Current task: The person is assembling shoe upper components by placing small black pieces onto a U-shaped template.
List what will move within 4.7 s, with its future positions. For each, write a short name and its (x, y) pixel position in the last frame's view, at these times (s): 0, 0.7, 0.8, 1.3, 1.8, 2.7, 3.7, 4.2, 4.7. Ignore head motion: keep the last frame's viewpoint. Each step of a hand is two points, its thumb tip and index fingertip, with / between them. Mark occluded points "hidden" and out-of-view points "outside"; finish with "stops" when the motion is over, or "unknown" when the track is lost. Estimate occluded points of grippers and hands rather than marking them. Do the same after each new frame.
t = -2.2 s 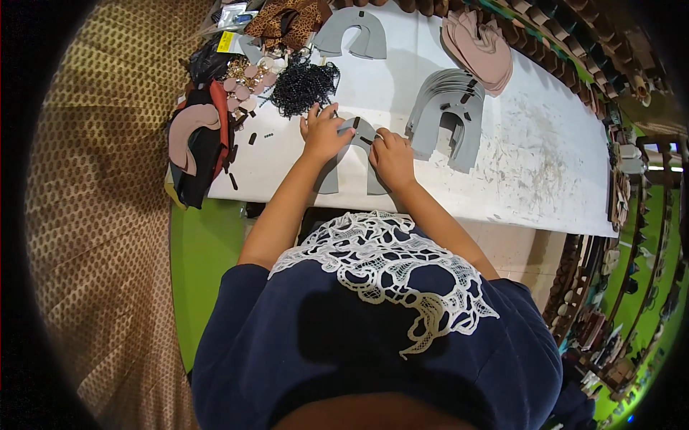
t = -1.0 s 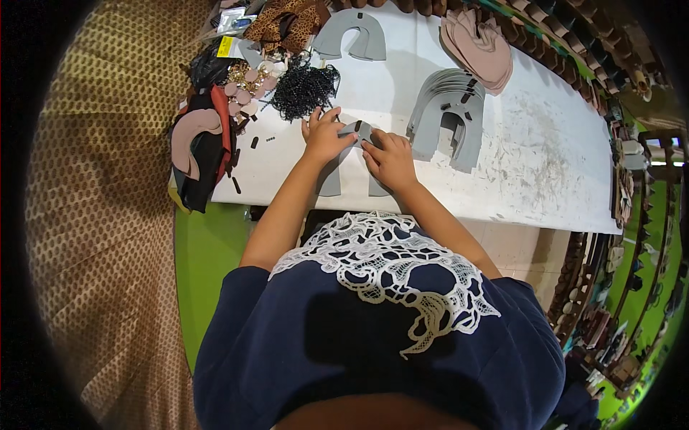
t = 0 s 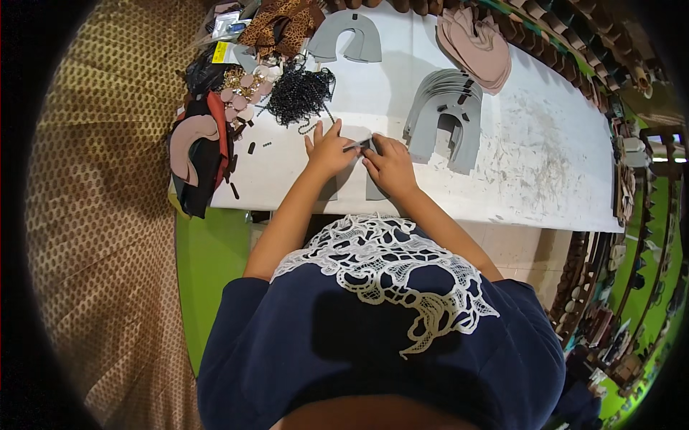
grey U-shaped shoe upper: (364, 144) (368, 144) (372, 145) (370, 144) (363, 137) (361, 136) (355, 134) stops
left hand: (360, 155)/(354, 146) (359, 146)/(356, 143) (359, 146)/(357, 141) (356, 145)/(354, 145) (346, 138)/(344, 137) (353, 139)/(344, 128) (351, 148)/(355, 134) (351, 147)/(355, 135) (353, 157)/(352, 136)

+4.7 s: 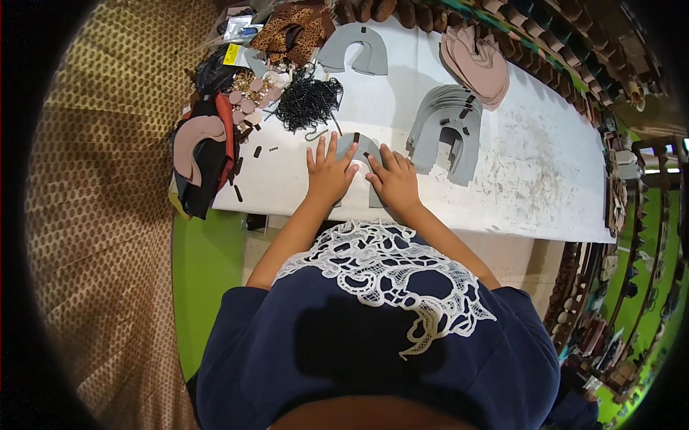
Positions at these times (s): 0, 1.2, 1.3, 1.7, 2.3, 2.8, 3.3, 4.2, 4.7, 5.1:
small black strip: hidden hidden hidden hidden hidden (267, 130) (286, 137) (349, 147) (357, 155) (354, 153)
left hand: (355, 167)/(354, 146) (301, 175)/(302, 163) (293, 175)/(294, 164) (275, 170)/(276, 157) (267, 167)/(267, 156) (259, 149)/(255, 135) (287, 146)/(285, 141) (342, 147)/(343, 145) (350, 146)/(351, 144) (349, 146)/(350, 144)
right hand: (369, 177)/(371, 158) (330, 168)/(328, 160) (321, 168)/(318, 161) (287, 153)/(284, 145) (264, 136)/(262, 128) (277, 138)/(279, 134) (290, 144)/(293, 145) (352, 148)/(349, 150) (356, 150)/(358, 148) (351, 154)/(355, 151)

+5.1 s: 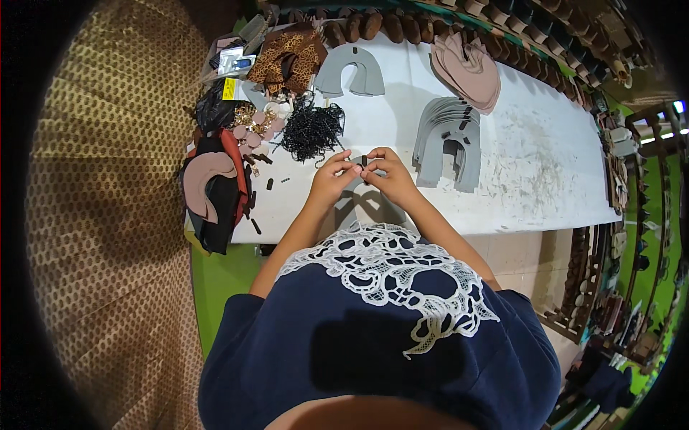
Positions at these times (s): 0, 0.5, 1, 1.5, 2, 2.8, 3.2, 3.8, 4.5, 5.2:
grey U-shaped shoe upper: (363, 169) (363, 169) (363, 169) (363, 169) (364, 170) (363, 171) (361, 171) (360, 172) (353, 180) (354, 175)
small black strip: (364, 176) (360, 169) (353, 166) (351, 177) (353, 176) (347, 181) hidden hidden (346, 184) (348, 183)
left hand: (358, 170)/(359, 168) (355, 165)/(354, 166) (340, 155)/(345, 159) (354, 182)/(350, 178) (351, 179)/(345, 177) (352, 182)/(346, 180) (353, 187)/(353, 181) (362, 194)/(354, 177) (360, 203)/(354, 183) unknown
right hand: (361, 177)/(364, 174) (360, 179)/(364, 176) (363, 173)/(364, 171) (364, 181)/(367, 176) (374, 176)/(374, 171) (374, 176)/(375, 161) (371, 169)/(374, 157) (360, 176)/(365, 166) (361, 172)/(357, 171) (363, 175)/(362, 174)

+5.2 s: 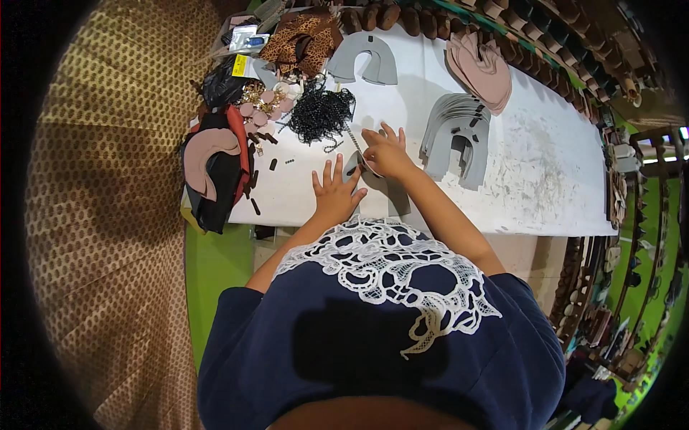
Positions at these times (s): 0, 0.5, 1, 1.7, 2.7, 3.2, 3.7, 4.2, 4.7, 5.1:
right hand: (368, 164)/(367, 162) (368, 163)/(366, 162) (367, 162)/(367, 161) (373, 160)/(375, 161) (362, 170)/(371, 161) (382, 155)/(382, 147) (388, 176)/(390, 161) (385, 177)/(386, 167) (385, 171)/(387, 165) (386, 171)/(387, 166)

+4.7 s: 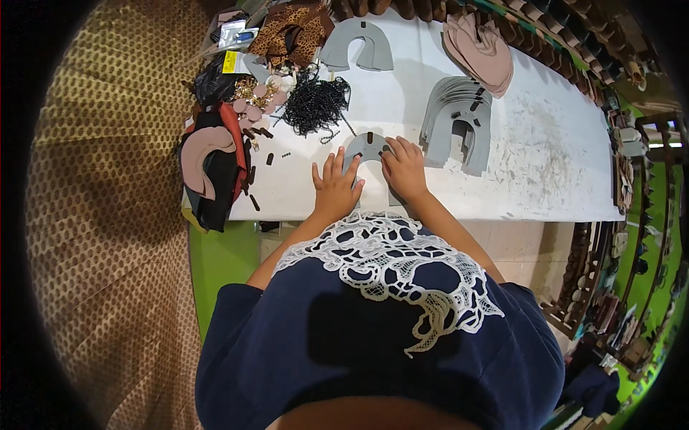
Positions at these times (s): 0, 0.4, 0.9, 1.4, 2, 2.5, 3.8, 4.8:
grey U-shaped shoe upper: (369, 146) (370, 146) (370, 146) (370, 147) (388, 152) (476, 141) (465, 113) (468, 113)
small black strip: (381, 154) (382, 153) (382, 154) (383, 155) (397, 164) (478, 156) hidden (477, 123)
small black strip: hidden hidden hidden (358, 156) (369, 161) (452, 146) hidden (456, 117)
right hand: (385, 160)/(387, 154) (386, 160)/(387, 154) (385, 161)/(385, 153) (388, 162)/(391, 147) (410, 167)/(415, 164) (488, 161)/(491, 157) (454, 140)/(464, 117) (376, 147)/(371, 138)

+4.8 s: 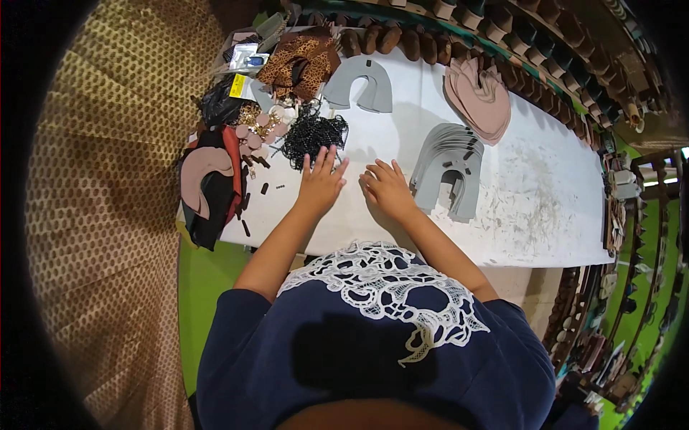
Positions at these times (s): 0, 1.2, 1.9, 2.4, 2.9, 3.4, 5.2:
grey U-shaped shoe upper: (366, 68) (365, 67) (365, 81) (364, 165) (363, 170) stops
left hand: (342, 180)/(346, 159) (335, 111)/(339, 105) (334, 103)/(334, 100) (330, 218)/(328, 212) (360, 200)/(358, 172) (351, 214)/(342, 184) (278, 192)/(278, 179)
right hand: (367, 188)/(364, 178) (393, 115)/(392, 109) (395, 118)/(397, 114) (390, 223)/(390, 215) (359, 200)/(366, 175) (364, 219)/(376, 190) (292, 187)/(294, 182)

